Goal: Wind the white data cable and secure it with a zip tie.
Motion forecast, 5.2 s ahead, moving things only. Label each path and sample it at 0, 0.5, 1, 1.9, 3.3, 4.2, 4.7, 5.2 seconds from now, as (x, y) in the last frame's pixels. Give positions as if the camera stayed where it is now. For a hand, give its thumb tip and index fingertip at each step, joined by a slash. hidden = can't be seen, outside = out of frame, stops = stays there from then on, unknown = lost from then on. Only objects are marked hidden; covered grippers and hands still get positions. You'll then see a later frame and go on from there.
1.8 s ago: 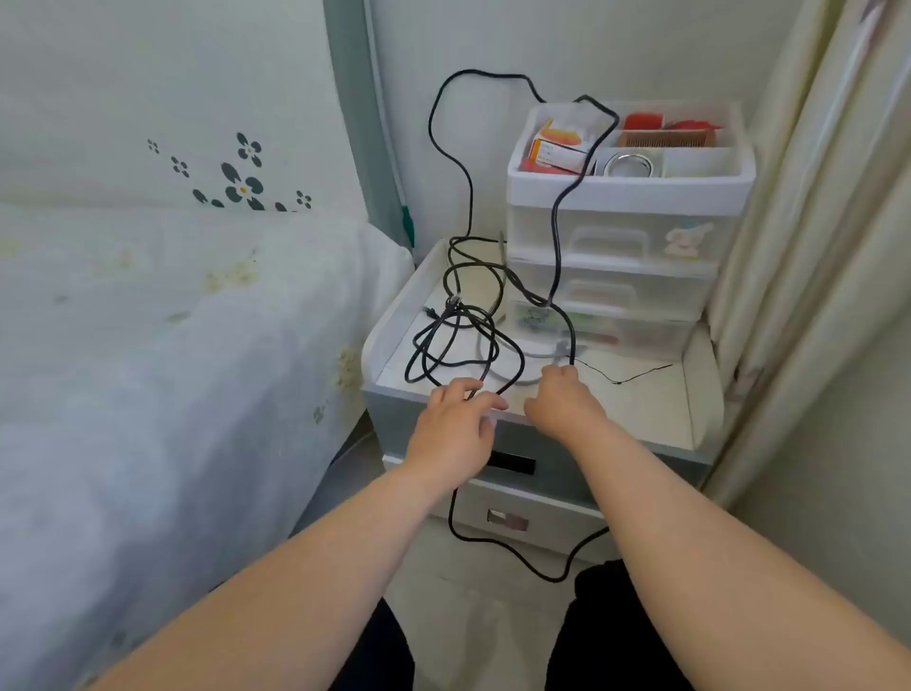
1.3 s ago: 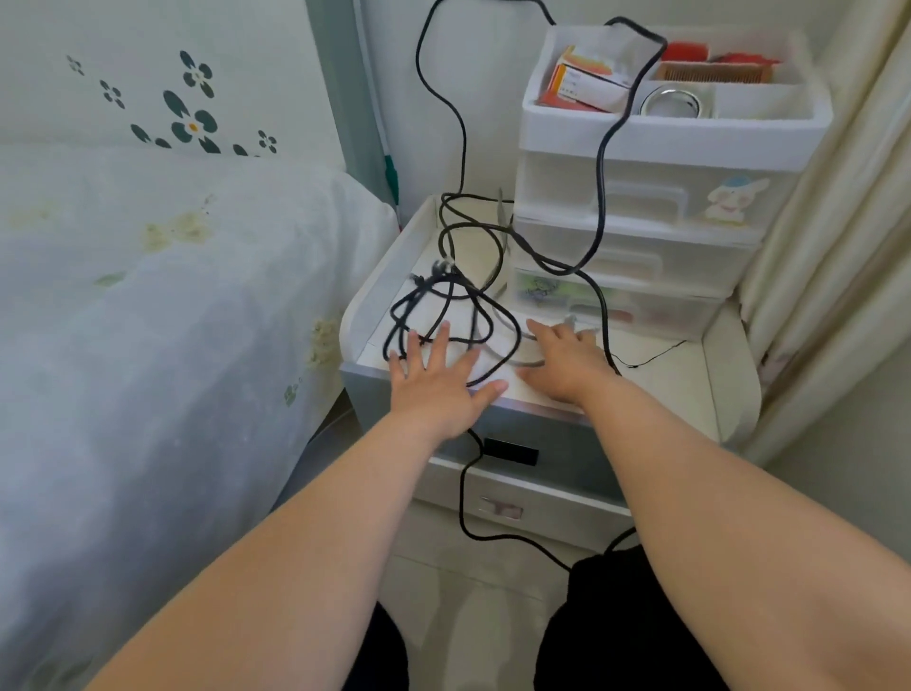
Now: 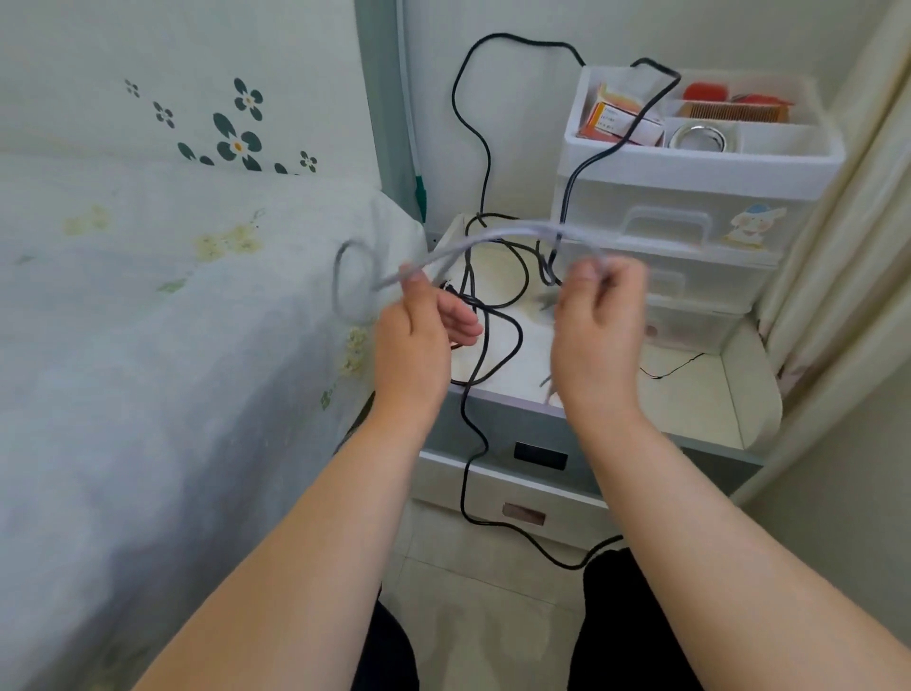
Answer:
white data cable: (463, 245) (474, 377) (473, 431) (423, 367) (516, 381) (462, 351) (494, 375) (500, 387)
left hand: (402, 262)/(474, 315) (489, 336)/(528, 364) (499, 359)/(500, 405) (375, 288)/(411, 276) (504, 315)/(543, 354) (469, 296)/(486, 339) (498, 345)/(495, 394) (494, 323)/(489, 369)
right hand: (583, 259)/(578, 274) (518, 345)/(526, 320) (514, 410)/(505, 367) (486, 445)/(465, 416) (538, 315)/(545, 328) (457, 420)/(450, 428) (496, 379)/(509, 370) (537, 319)/(526, 378)

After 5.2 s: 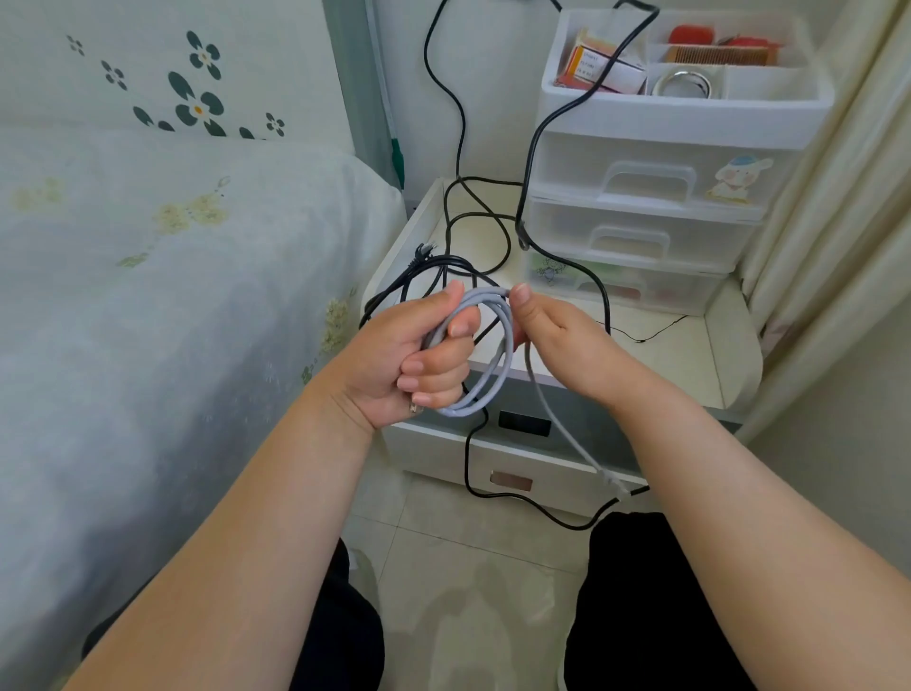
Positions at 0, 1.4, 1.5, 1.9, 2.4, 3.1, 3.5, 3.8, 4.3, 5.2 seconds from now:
white data cable: (473, 352) (462, 372) (466, 383) (500, 360) (530, 345) (501, 331) (498, 317) (483, 291) (490, 297) (497, 306)
white zip tie: hidden hidden hidden hidden hidden hidden (659, 273) (539, 293) (493, 297) (489, 304)
left hand: (465, 285)/(459, 333) (481, 335)/(462, 363) (478, 308)/(468, 353) (473, 278)/(495, 339) (503, 286)/(515, 325) (472, 282)/(490, 316) (468, 276)/(484, 312) (447, 262)/(471, 294) (465, 268)/(492, 303) (470, 285)/(481, 322)
right hand: (512, 280)/(503, 344) (456, 353)/(477, 332) (470, 322)/(481, 303) (503, 302)/(502, 321) (647, 322)/(672, 333) (696, 367)/(686, 376) (677, 293)/(673, 292) (537, 305)/(533, 320) (505, 278)/(488, 298) (494, 293)/(493, 310)

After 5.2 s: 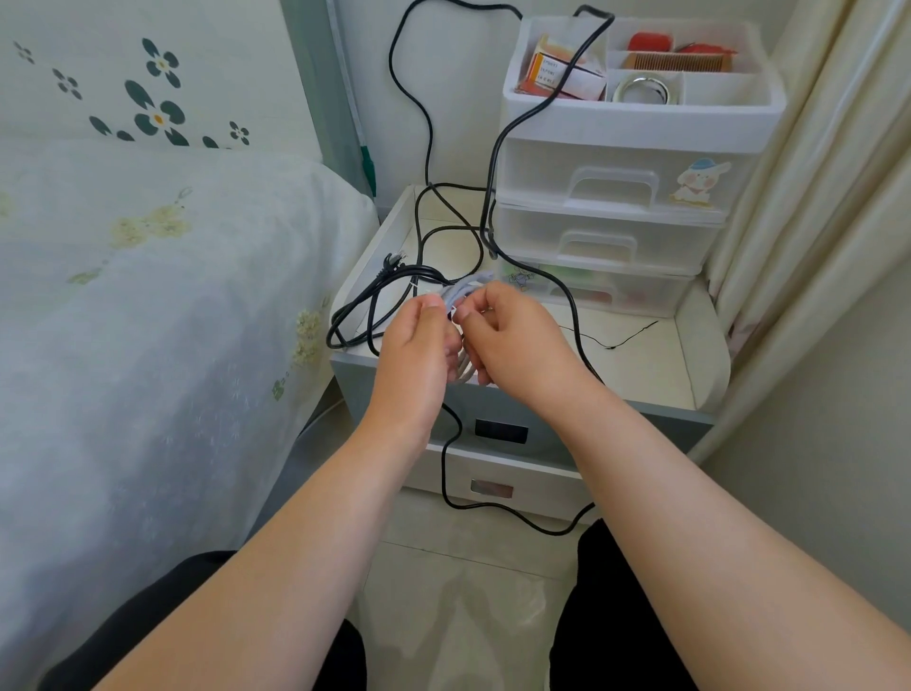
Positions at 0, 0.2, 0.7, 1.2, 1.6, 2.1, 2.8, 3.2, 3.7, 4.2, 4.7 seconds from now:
white data cable: (461, 316) (460, 319) (449, 359) (452, 413) (429, 431) (419, 442) (445, 447) (457, 420) (463, 375) (426, 299) (448, 310)
white zip tie: (454, 313) (453, 316) (442, 335) (442, 364) (441, 387) (424, 395) hidden hidden (468, 333) (477, 323) (499, 311)
left hand: (433, 295)/(445, 333) (435, 296)/(443, 338) (427, 308)/(445, 336) (448, 341)/(462, 365) (449, 365)/(447, 402) (439, 372)/(450, 407) (461, 404)/(462, 426) (457, 398)/(457, 407) (450, 334)/(478, 339) (467, 294)/(480, 281) (385, 260)/(443, 287)
right hand: (459, 303)/(458, 320) (457, 301)/(460, 320) (462, 328)/(448, 321) (469, 350)/(446, 334) (455, 371)/(448, 370) (434, 376)/(431, 370) (466, 391)/(468, 388) (454, 380)/(482, 402) (470, 323)/(491, 351) (478, 310)/(489, 351) (503, 303)/(513, 342)

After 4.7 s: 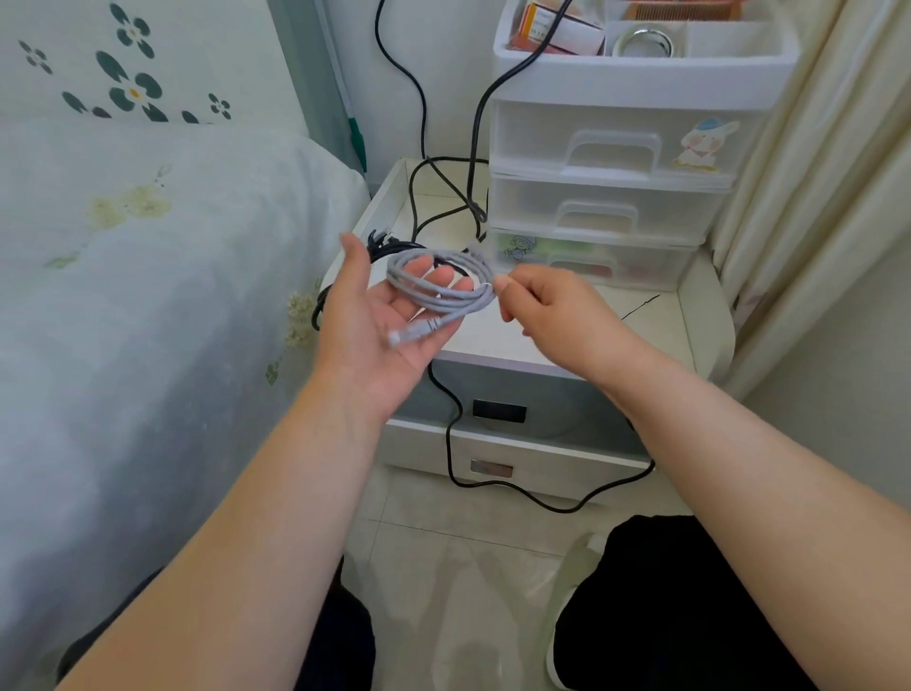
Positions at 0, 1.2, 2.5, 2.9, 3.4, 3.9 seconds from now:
white data cable: (438, 285) (462, 294) (486, 268) (487, 261) (472, 249) (468, 242)
white zip tie: (492, 285) (514, 291) (535, 250) (532, 226) (506, 207) (504, 198)
left hand: (369, 233)/(432, 261) (425, 293)/(425, 290) (462, 280)/(451, 294) (472, 267)/(473, 296) (447, 251)/(455, 283) (443, 245)/(451, 276)
right hand: (496, 277)/(507, 318) (510, 292)/(536, 319) (528, 216)/(520, 243) (547, 191)/(528, 230) (584, 171)/(577, 199) (615, 179)/(590, 217)

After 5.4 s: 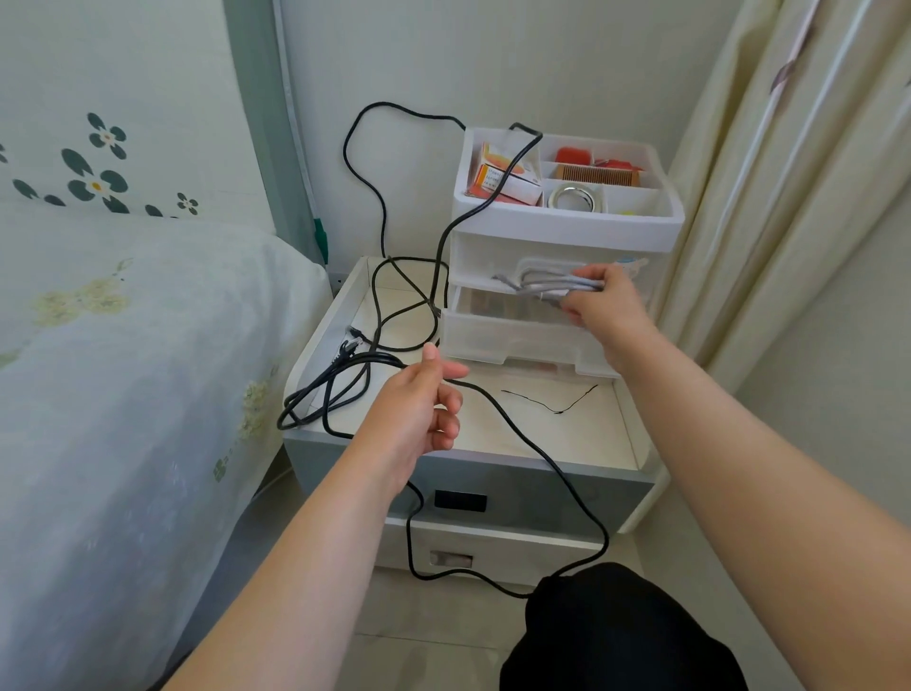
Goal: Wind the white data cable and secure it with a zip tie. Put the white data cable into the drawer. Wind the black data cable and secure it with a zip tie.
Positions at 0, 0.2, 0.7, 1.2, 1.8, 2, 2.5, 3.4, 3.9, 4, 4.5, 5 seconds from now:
white data cable: (548, 284) (546, 315) (525, 312) hidden hidden hidden hidden hidden hidden hidden hidden hidden
translucent middle plastic drawer: (538, 336) (538, 336) (538, 336) (523, 314) (527, 341) stops
thick black data cable: (339, 388) (339, 388) (339, 388) (339, 388) (371, 395) (385, 399) (331, 471) (313, 429) (377, 399) (358, 382) (280, 423) (346, 412)
long thin black cable: (434, 303) (434, 303) (434, 303) (434, 303) (434, 303) (415, 286) (337, 344) (304, 549) stops
left hand: (435, 342)/(469, 370) (435, 343)/(469, 372) (449, 353)/(477, 388) (433, 354)/(456, 386) (348, 386)/(328, 356) (360, 385)/(354, 390) (326, 380)/(327, 395) (269, 348)/(240, 327) (355, 363)/(422, 365) (319, 342)/(379, 331) (181, 349)/(203, 326) (360, 396)/(377, 407)
right hand: (563, 298)/(572, 276) (537, 316)/(546, 310) (537, 320)/(556, 306) (549, 289)/(559, 278) (435, 228)/(461, 219) (406, 232)/(413, 185) (353, 386)/(328, 414) (353, 411)/(351, 438) (430, 323)/(397, 397) (421, 333)/(389, 410) (334, 460)/(347, 469) (352, 462)/(344, 463)

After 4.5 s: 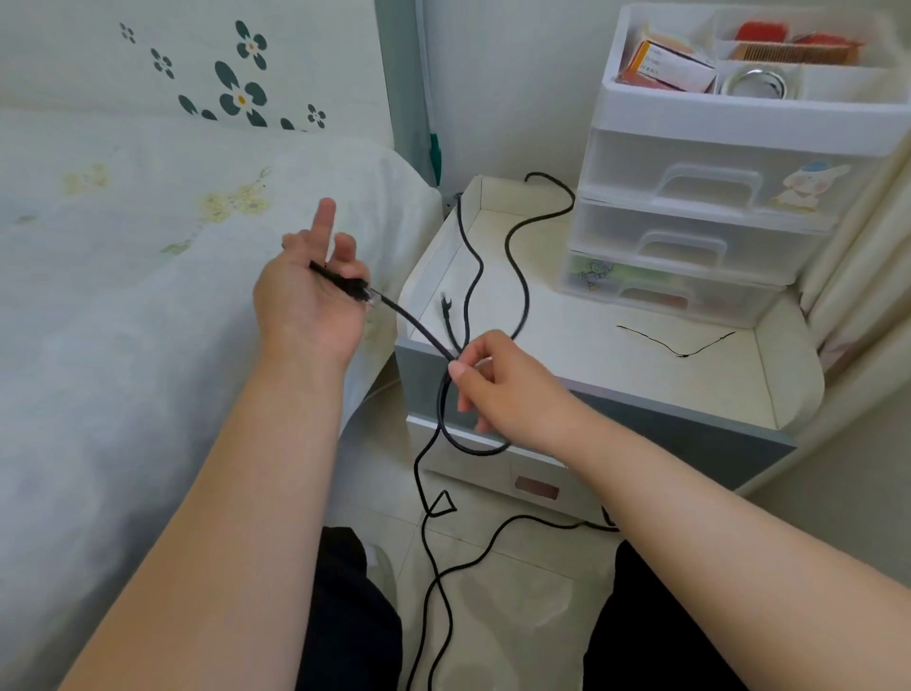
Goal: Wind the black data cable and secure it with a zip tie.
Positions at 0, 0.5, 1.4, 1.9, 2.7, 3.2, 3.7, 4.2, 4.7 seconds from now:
thick black data cable: (406, 316) (471, 310) (497, 351) (472, 317) (483, 297) (481, 299) (464, 298) (492, 351) (491, 355)
left hand: (321, 237)/(339, 218) (483, 299)/(499, 312) (487, 269)/(514, 311) (409, 229)/(460, 207) (542, 323)/(519, 341) (539, 326)/(512, 339) (526, 323)/(502, 329) (502, 290)/(490, 349) (492, 289)/(484, 331)
right hand: (452, 360)/(462, 372) (469, 364)/(462, 363) (518, 273)/(508, 287) (467, 378)/(474, 376) (520, 411)/(507, 414) (523, 378)/(512, 378) (517, 353)/(517, 347) (558, 273)/(555, 323) (609, 238)/(586, 230)

